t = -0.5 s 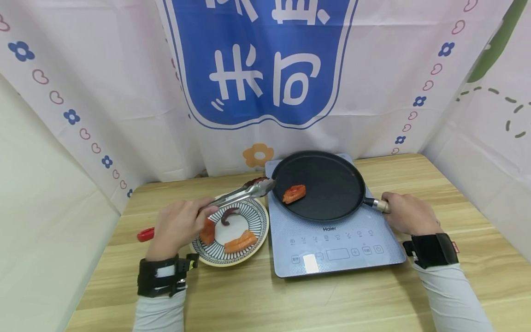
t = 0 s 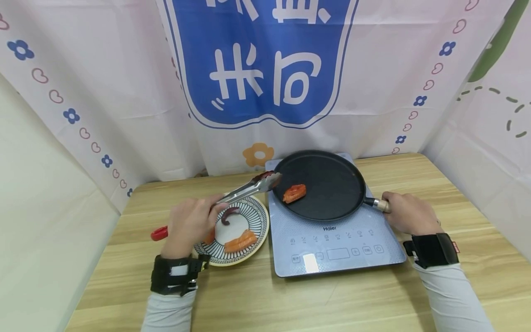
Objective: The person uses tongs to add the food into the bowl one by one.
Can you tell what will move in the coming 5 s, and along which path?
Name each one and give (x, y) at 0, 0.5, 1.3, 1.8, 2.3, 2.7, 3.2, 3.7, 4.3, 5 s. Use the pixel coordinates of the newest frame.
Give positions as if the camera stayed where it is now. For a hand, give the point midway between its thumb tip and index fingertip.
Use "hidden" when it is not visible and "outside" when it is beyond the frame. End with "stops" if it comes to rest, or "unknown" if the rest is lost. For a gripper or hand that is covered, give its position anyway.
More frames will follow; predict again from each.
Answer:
metal tongs with red handle: (224, 200) (233, 200) (245, 201) stops
round red food piece: (269, 176) (277, 173) (282, 177) stops
left hand: (220, 201) (231, 203) (240, 203) (242, 204) (244, 203) (243, 203) (243, 203) (244, 204) (246, 200) (245, 199)

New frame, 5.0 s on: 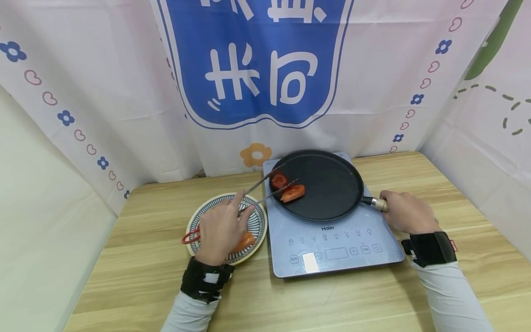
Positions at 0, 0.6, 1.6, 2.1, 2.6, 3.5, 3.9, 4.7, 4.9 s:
metal tongs with red handle: (246, 202) (233, 204) (204, 211) (186, 218) (176, 225) (174, 230) (170, 233) stops
left hand: (242, 199) (233, 205) (206, 208) (192, 214) (184, 222) (180, 230) (177, 231) stops

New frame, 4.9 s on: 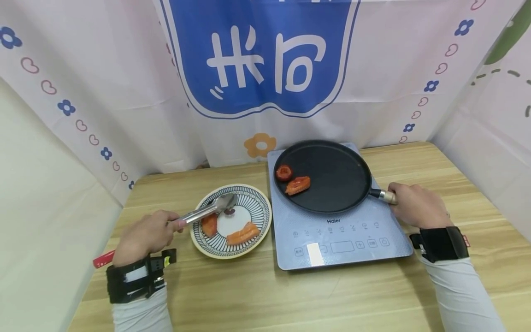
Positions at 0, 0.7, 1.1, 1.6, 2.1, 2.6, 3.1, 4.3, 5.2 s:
metal tongs with red handle: (173, 226) (173, 226) (172, 225) (172, 221) (178, 216) (180, 215) (183, 212) (194, 205) (205, 201)
purple octopus tentacle: (228, 207) (228, 207) (228, 207) (228, 206) (233, 203) (235, 202) (238, 201) (249, 197) (260, 196)
left hand: (179, 226) (178, 226) (177, 225) (176, 222) (180, 219) (181, 218) (183, 216) (191, 209) (201, 202)

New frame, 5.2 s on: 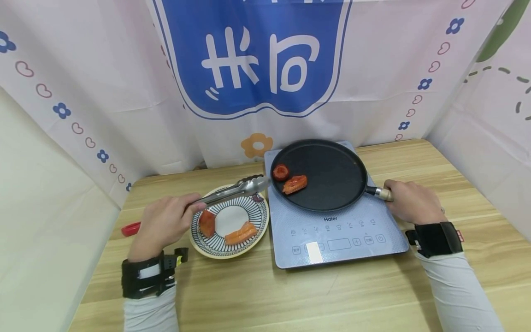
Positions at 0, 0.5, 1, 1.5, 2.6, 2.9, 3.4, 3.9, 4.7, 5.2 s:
metal tongs with red handle: (202, 202) (219, 199) (237, 198) (254, 202) (265, 205) (265, 205) (265, 204) (254, 202) (223, 200) (203, 205)
purple octopus tentacle: (256, 196) (272, 193) (289, 193) (305, 196) (312, 200) stops
left hand: (198, 202) (212, 202) (228, 203) (248, 204) (257, 208) (257, 209) (255, 208) (247, 205) (220, 199) (201, 204)

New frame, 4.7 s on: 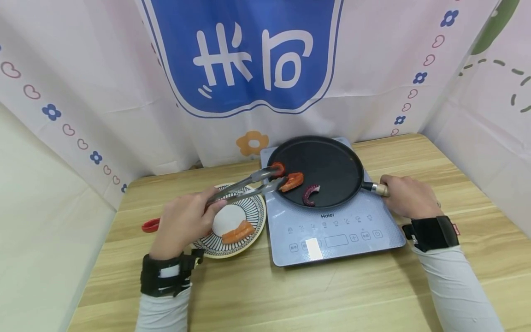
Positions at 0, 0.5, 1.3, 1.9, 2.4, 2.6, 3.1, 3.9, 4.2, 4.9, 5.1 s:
metal tongs with red handle: (219, 199) (198, 205) (182, 234) (177, 230) (172, 228) (170, 226) (171, 225) (172, 220) (171, 221) (166, 226) (165, 224)
orange bacon strip: (238, 233) (238, 233) (238, 233) (230, 222) (226, 214) (224, 212) (226, 207) stops
left hand: (216, 199) (197, 204) (185, 236) (182, 230) (180, 228) (177, 226) (179, 223) (174, 223) (175, 224) (170, 227) (169, 225)

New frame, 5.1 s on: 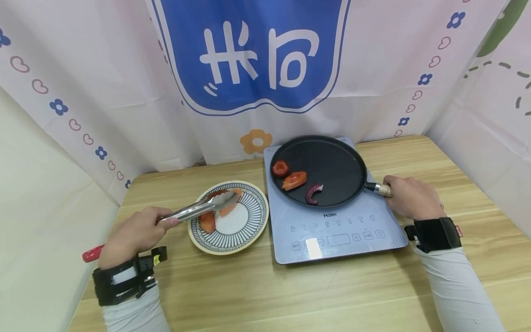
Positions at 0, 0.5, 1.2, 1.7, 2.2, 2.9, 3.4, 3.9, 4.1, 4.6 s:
metal tongs with red handle: (168, 220) (171, 216) (172, 211) (171, 211) (172, 209) (175, 207) (182, 205) (186, 204) (189, 204) (198, 201)
orange bacon strip: (231, 203) (233, 201) (237, 196) (237, 195) (238, 193) (242, 191) (248, 191) (252, 191) (254, 191) (263, 189)
left hand: (172, 221) (173, 217) (173, 213) (172, 212) (172, 211) (174, 208) (179, 206) (183, 206) (186, 205) (194, 202)

